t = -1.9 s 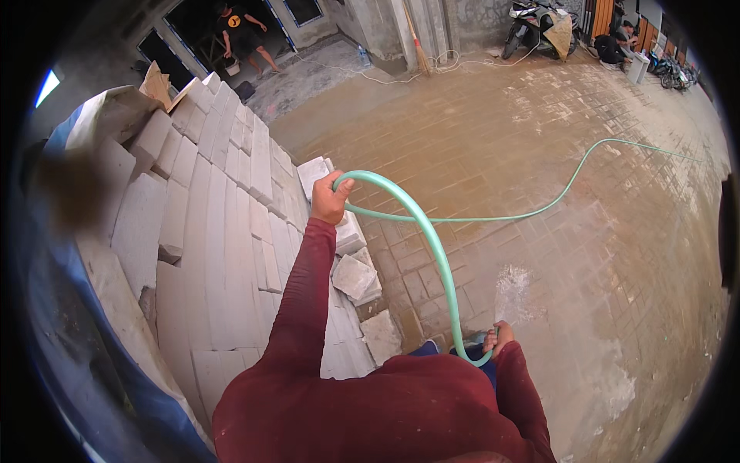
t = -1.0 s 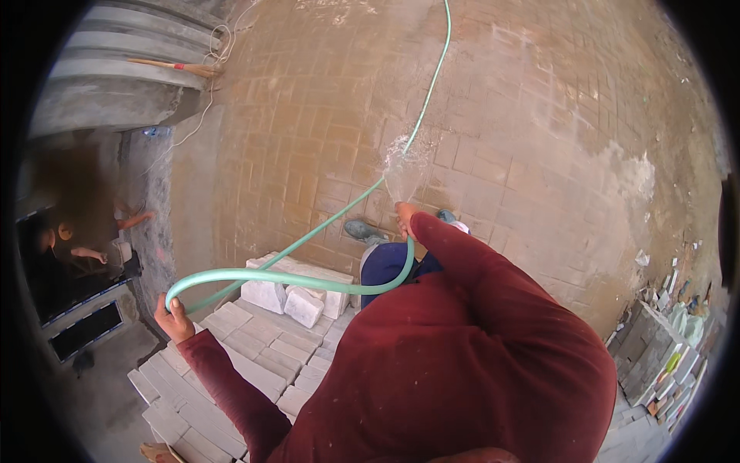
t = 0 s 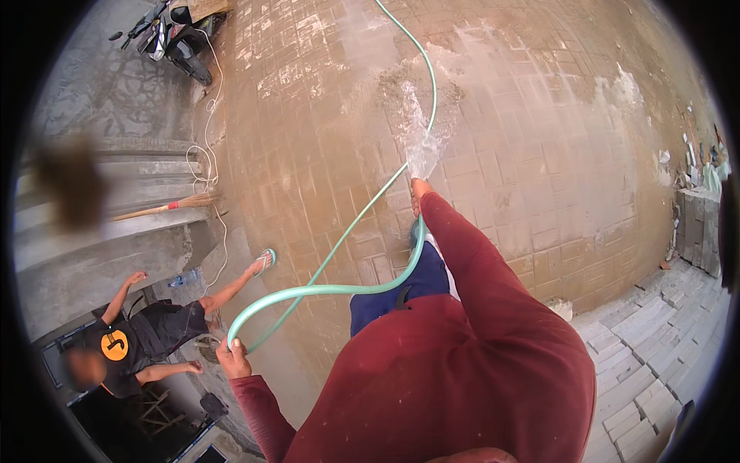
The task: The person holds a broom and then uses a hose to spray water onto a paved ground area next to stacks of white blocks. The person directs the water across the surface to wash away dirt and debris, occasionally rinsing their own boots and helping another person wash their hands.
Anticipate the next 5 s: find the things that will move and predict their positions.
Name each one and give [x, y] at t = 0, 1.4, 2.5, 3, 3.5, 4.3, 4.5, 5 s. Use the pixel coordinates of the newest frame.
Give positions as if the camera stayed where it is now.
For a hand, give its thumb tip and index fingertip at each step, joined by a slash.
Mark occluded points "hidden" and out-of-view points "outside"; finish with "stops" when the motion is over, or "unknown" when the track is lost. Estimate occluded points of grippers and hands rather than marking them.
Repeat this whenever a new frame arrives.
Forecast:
green garden hose: [330, 289] [320, 305] [324, 276] [326, 285] [333, 284] [352, 287] [332, 308] [306, 306]
left hand: [234, 339]/[241, 346] [242, 299]/[241, 303] [235, 283]/[235, 290] [237, 290]/[237, 297] [245, 286]/[241, 289] [251, 289]/[246, 291] [241, 303]/[239, 306] [244, 341]/[246, 345]
right hand: [411, 183]/[415, 192] [429, 254]/[429, 262] [455, 258]/[450, 265] [449, 234]/[444, 242] [479, 236]/[470, 241] [502, 238]/[499, 247] [440, 257]/[443, 260] [353, 247]/[364, 251]

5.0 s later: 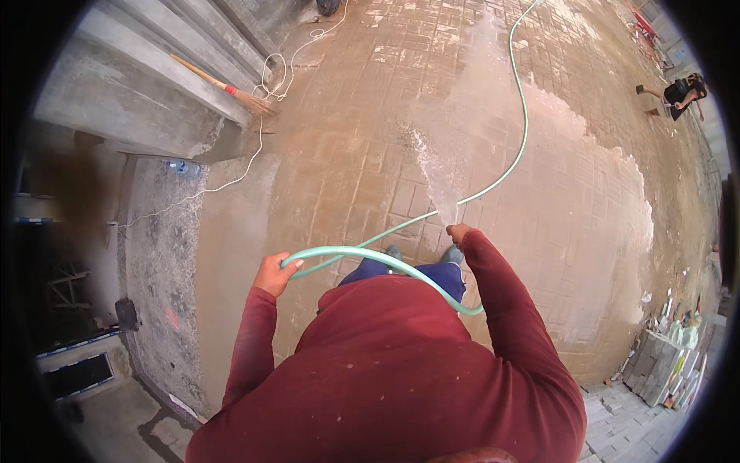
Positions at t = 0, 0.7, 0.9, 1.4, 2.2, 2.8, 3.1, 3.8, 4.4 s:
green garden hose: [387, 259] [375, 254] [371, 256] [377, 257] [451, 231] [482, 180] [483, 131] [484, 78] [493, 82]
left hand: [300, 263]/[294, 269] [300, 268]/[296, 273] [299, 271]/[295, 277] [303, 275]/[298, 282] [363, 217]/[349, 228] [415, 150]/[400, 163] [417, 105]/[406, 117] [433, 60]/[431, 71] [460, 75]/[461, 87]
right hand: [446, 229]/[450, 238] [396, 221]/[407, 231] [374, 207]/[388, 215] [406, 218]/[414, 225] [489, 209]/[495, 216] [507, 158]/[512, 164] [504, 124]/[511, 126] [471, 66]/[478, 69] [451, 62]/[460, 66]

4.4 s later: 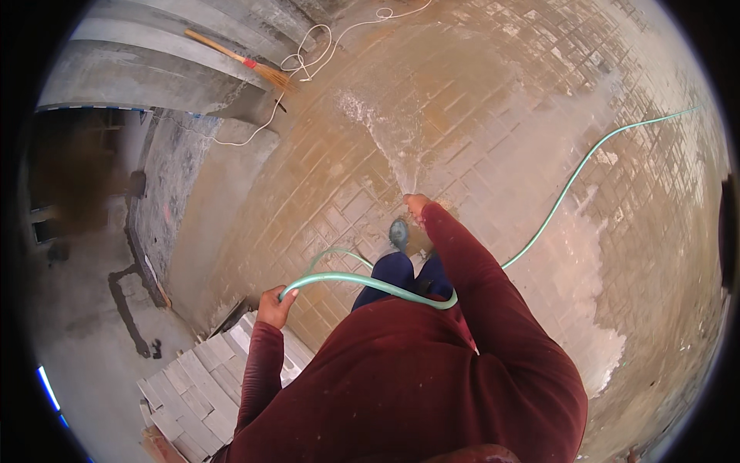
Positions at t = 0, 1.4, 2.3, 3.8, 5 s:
green garden hose: [382, 285] [286, 191] [257, 253] [170, 207] [244, 224]
left hand: [296, 291]/[290, 301] [195, 146]/[193, 159] [199, 182]/[197, 186] [120, 196]/[123, 199] [195, 168]/[194, 171]
right hand: [403, 200]/[410, 211] [376, 221]/[374, 228] [328, 299]/[321, 301] [246, 223]/[240, 228] [342, 265]/[334, 266]

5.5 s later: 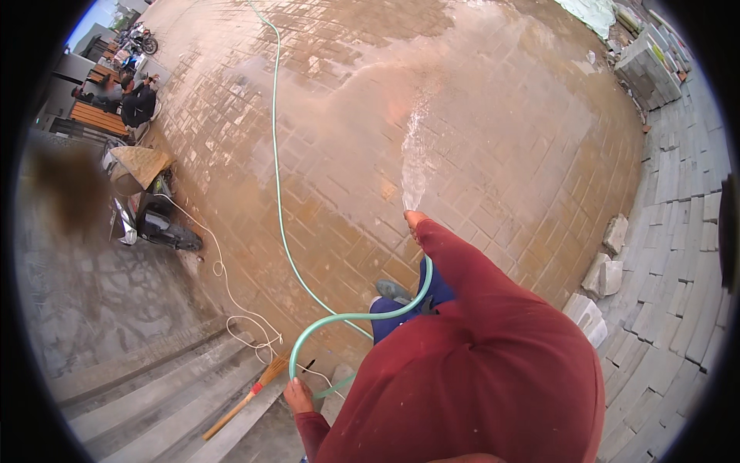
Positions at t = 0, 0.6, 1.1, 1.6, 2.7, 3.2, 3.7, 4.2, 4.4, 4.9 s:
green garden hose: [364, 316] [391, 303] [394, 312] [388, 317] [408, 251] [406, 228] [390, 155] [385, 102] [394, 89] [417, 80]
left hand: [294, 377]/[303, 387] [319, 363]/[324, 376] [320, 384]/[329, 395] [317, 389]/[328, 400] [328, 307]/[328, 322] [333, 267]/[331, 282] [324, 193]/[320, 210] [341, 170]/[340, 188] [361, 165]/[367, 181] [402, 154]/[409, 170]
right hand: [408, 213]/[411, 221] [419, 200]/[421, 211] [425, 219]/[428, 228] [407, 216]/[410, 224] [467, 185]/[466, 196] [455, 158]/[453, 170] [418, 81]/[419, 90] [395, 38]/[394, 42] [401, 31]/[400, 34] [413, 26]/[411, 29]

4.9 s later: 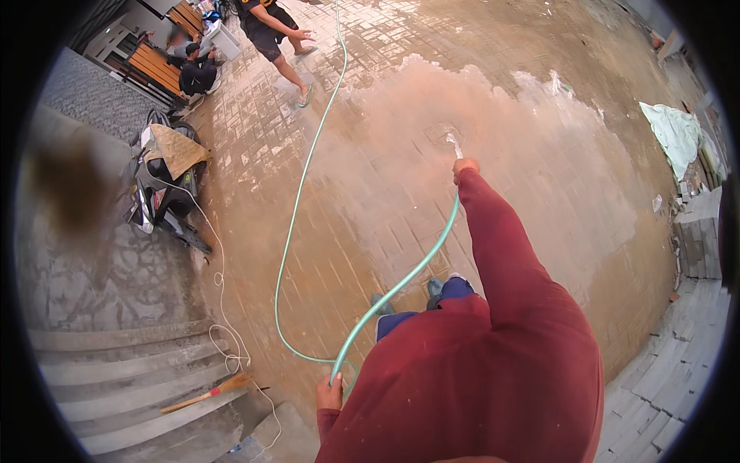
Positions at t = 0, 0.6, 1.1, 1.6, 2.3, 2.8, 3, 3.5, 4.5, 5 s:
green garden hose: [405, 280] [413, 288] [417, 286] [415, 290] [410, 304] [423, 303] [434, 294] [428, 300] [426, 307] [428, 307]
left hand: [338, 377]/[340, 388] [346, 377]/[347, 388] [351, 375]/[351, 386] [353, 366]/[351, 377] [356, 371]/[354, 379] [364, 365]/[361, 371] [368, 357]/[363, 361] [362, 363]/[360, 367] [365, 364]/[362, 373] [362, 366]/[360, 375]
right hand: [453, 165]/[451, 167] [465, 168]/[462, 169] [457, 169]/[455, 170] [453, 166]/[451, 169] [438, 192]/[436, 194] [447, 194]/[445, 196] [464, 188]/[465, 192] [455, 189]/[452, 192] [459, 191]/[458, 196] [453, 189]/[451, 193]

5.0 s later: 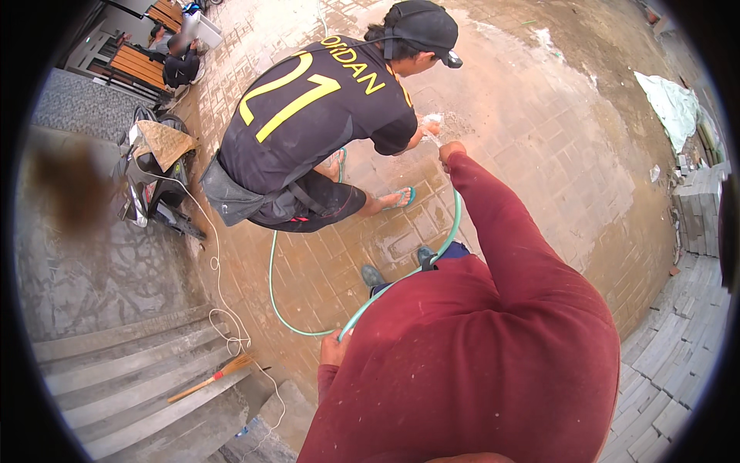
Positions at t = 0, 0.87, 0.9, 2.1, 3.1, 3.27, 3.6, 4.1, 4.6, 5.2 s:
green garden hose: [414, 272] [438, 253] [437, 254] [439, 252] [377, 288] [375, 291] [381, 283] [390, 273] [390, 273] [403, 271]
left hand: [349, 334]/[348, 343] [354, 329]/[352, 336] [354, 329]/[352, 336] [349, 327]/[351, 332] [364, 321]/[363, 328] [364, 321]/[363, 327] [366, 318]/[365, 325] stops
right hand: [438, 152]/[436, 156] [442, 151]/[441, 156] [440, 151]/[441, 157] [448, 152]/[448, 158] [441, 142]/[440, 146] [431, 141]/[430, 146] [434, 137]/[433, 142] [448, 137]/[447, 142] [438, 135]/[438, 140] [447, 137]/[446, 142]

